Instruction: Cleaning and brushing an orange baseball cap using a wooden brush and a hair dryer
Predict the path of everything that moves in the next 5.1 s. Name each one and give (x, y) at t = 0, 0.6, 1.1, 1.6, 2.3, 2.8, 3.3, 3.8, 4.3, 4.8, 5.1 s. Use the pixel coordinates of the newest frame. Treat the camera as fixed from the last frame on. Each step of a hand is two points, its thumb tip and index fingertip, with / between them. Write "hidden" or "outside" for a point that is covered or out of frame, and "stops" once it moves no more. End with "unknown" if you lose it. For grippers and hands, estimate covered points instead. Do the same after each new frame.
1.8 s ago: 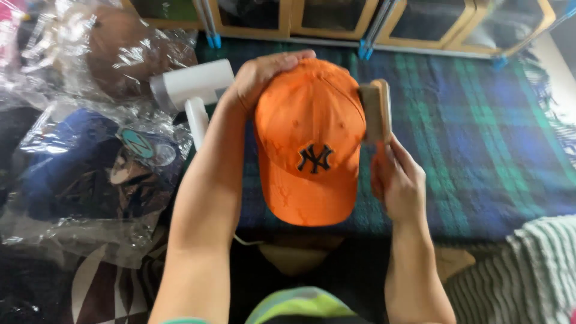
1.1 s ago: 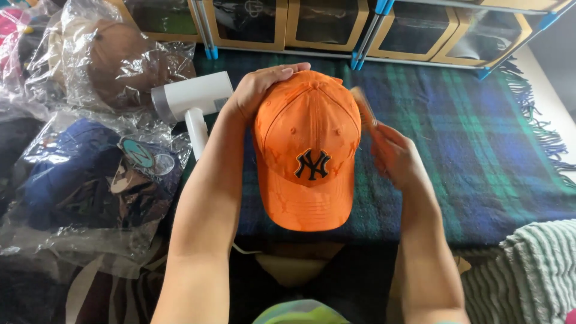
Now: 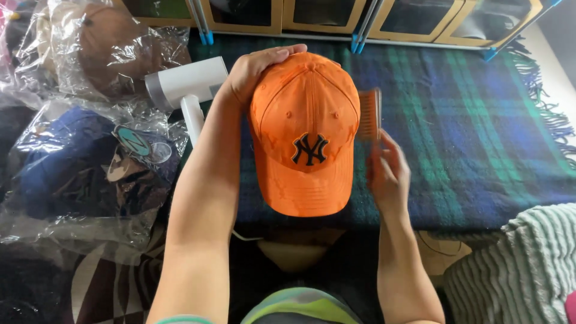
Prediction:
wooden brush: (373, 124) (330, 175) (404, 78) (239, 28) (322, 56) (280, 46) (255, 97) (231, 126) (238, 85) (256, 76) (298, 66)
left hand: (283, 54)/(302, 50) (283, 55)/(301, 51) (283, 50)/(297, 46) (263, 42)/(269, 36) (305, 54)/(300, 70) (253, 55)/(257, 60) (233, 122)/(233, 98) (223, 135)/(227, 121) (229, 84)/(230, 85) (260, 71)/(253, 86) (264, 75)/(272, 56)
right hand: (377, 148)/(377, 132) (356, 178)/(363, 166) (402, 117)/(405, 93) (333, 90)/(331, 67) (357, 91)/(348, 85) (334, 53)/(321, 49) (315, 53)/(304, 56) (315, 52)/(301, 52) (331, 56)/(326, 54) (340, 78)/(329, 69) (347, 76)/(336, 67)

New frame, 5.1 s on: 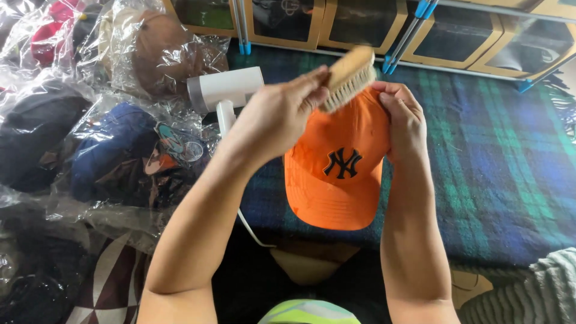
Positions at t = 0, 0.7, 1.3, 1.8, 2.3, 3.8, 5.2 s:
wooden brush: (340, 83) (274, 135) (324, 178) (352, 152) (330, 96) (282, 73) (443, 93)
left hand: (308, 89)/(316, 72) (272, 154)/(265, 132) (298, 177)/(312, 158) (299, 157)/(321, 139) (298, 125)/(303, 91) (269, 93)/(274, 90) (364, 74)/(375, 29)
right hand: (384, 97)/(374, 88) (388, 98)/(378, 84) (386, 98)/(375, 85) (387, 97)/(375, 87) (382, 99)/(371, 89) (389, 96)/(381, 87) (433, 129)/(445, 114)

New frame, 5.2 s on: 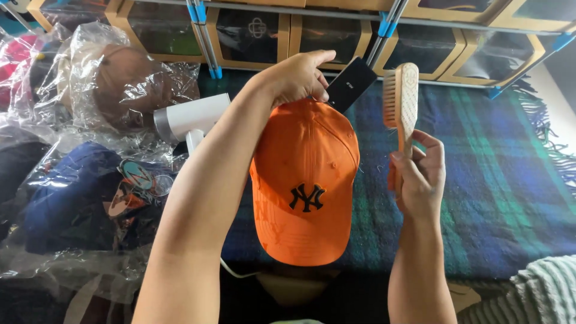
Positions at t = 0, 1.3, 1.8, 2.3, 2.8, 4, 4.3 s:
orange baseball cap: (305, 180) (303, 181) (302, 182) (303, 173) (302, 166) (301, 173) (304, 172)
wooden brush: (403, 115) (354, 114) (326, 107) (372, 157) (394, 177) (370, 225) (405, 193)
left hand: (324, 101)/(333, 55) (317, 131)/(320, 109) (274, 91)/(278, 84) (278, 108)/(294, 97) (253, 108)/(258, 92) (265, 235)/(277, 219) (262, 233)/(275, 217)
right hand: (397, 152)/(408, 135) (363, 117)/(360, 122) (358, 134)/(353, 121) (385, 186)/(381, 172) (401, 216)/(406, 197) (391, 250)/(391, 233) (405, 223)/(412, 216)

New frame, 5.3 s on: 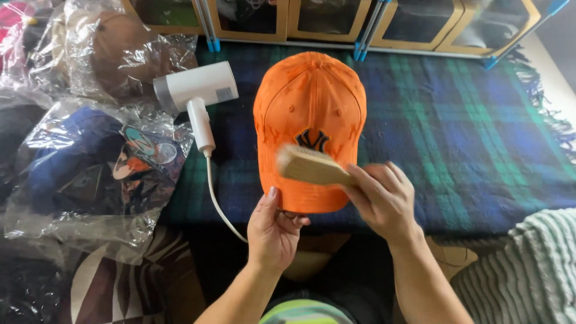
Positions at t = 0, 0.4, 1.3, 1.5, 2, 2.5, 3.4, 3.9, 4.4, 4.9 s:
wooden brush: (324, 169) (373, 99) (360, 91) (373, 111) (360, 90) (374, 126) (403, 86) (250, 85) (233, 69) (212, 104)
left hand: (271, 188)/(286, 187) (273, 189)/(276, 222) (284, 47)/(288, 66) (286, 56)/(287, 57) (285, 57)/(287, 58) (280, 58)/(282, 55) (262, 53)/(266, 46) (280, 128)/(265, 92) (242, 78)/(228, 49) (224, 120)/(214, 99)
right hand: (355, 176)/(356, 162) (381, 118)/(378, 139) (364, 106)/(353, 116) (380, 131)/(375, 120) (371, 115)/(362, 103) (375, 165)/(382, 147) (398, 129)/(399, 112) (325, 147)/(319, 128) (357, 105)/(347, 96) (326, 73)/(313, 58)

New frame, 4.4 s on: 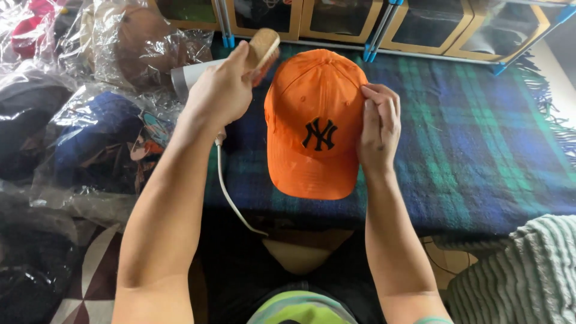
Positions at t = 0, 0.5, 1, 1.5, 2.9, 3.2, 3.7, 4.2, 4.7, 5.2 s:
wooden brush: (257, 58) (235, 90) (290, 89) (328, 117) (253, 85) (317, 46) (242, 64) (372, 25) (332, 33) (377, 108)
left hand: (265, 66)/(253, 39) (244, 106)/(236, 85) (274, 115)/(268, 86) (288, 130)/(296, 94) (252, 96)/(249, 83) (305, 62)/(307, 54) (244, 83)/(233, 83) (348, 74)/(330, 50) (315, 89)/(309, 70) (318, 55)/(324, 40)
right hand: (373, 98)/(363, 89) (345, 65)/(333, 52) (345, 64)/(332, 52) (359, 60)/(342, 52) (363, 69)/(350, 54) (364, 70)/(353, 56) (369, 71)/(367, 64) (364, 106)/(380, 62) (354, 37)/(350, 52) (389, 105)/(387, 115)

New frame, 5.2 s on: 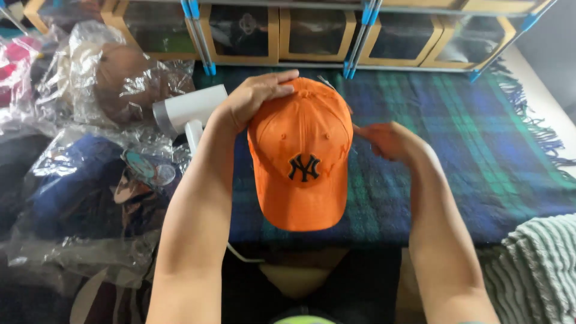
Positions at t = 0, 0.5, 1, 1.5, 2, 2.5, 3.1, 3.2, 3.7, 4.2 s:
orange baseball cap: (301, 153) (299, 151) (298, 152) (300, 149) (303, 147) (300, 142) (296, 71) (296, 79) (308, 97) (299, 170)
wooden brush: (356, 130) (352, 113) (334, 141) (382, 127) (388, 169) stops
left hand: (291, 88)/(295, 72) (288, 79)/(294, 79) (289, 77)/(294, 93) (273, 75)/(276, 88) (250, 128)/(248, 119) (248, 118)/(250, 111) (256, 63)/(256, 66) (257, 76)/(254, 83) (257, 103)/(261, 96) (260, 189)/(255, 186)
right hand: (368, 125)/(367, 134) (362, 115)/(359, 130) (365, 170)/(368, 148) (390, 150)/(392, 140) (371, 132)/(358, 122) (344, 116)/(326, 116) (339, 63)/(328, 63) (341, 74)/(341, 75) (352, 102)/(355, 88) (327, 190)/(334, 179)

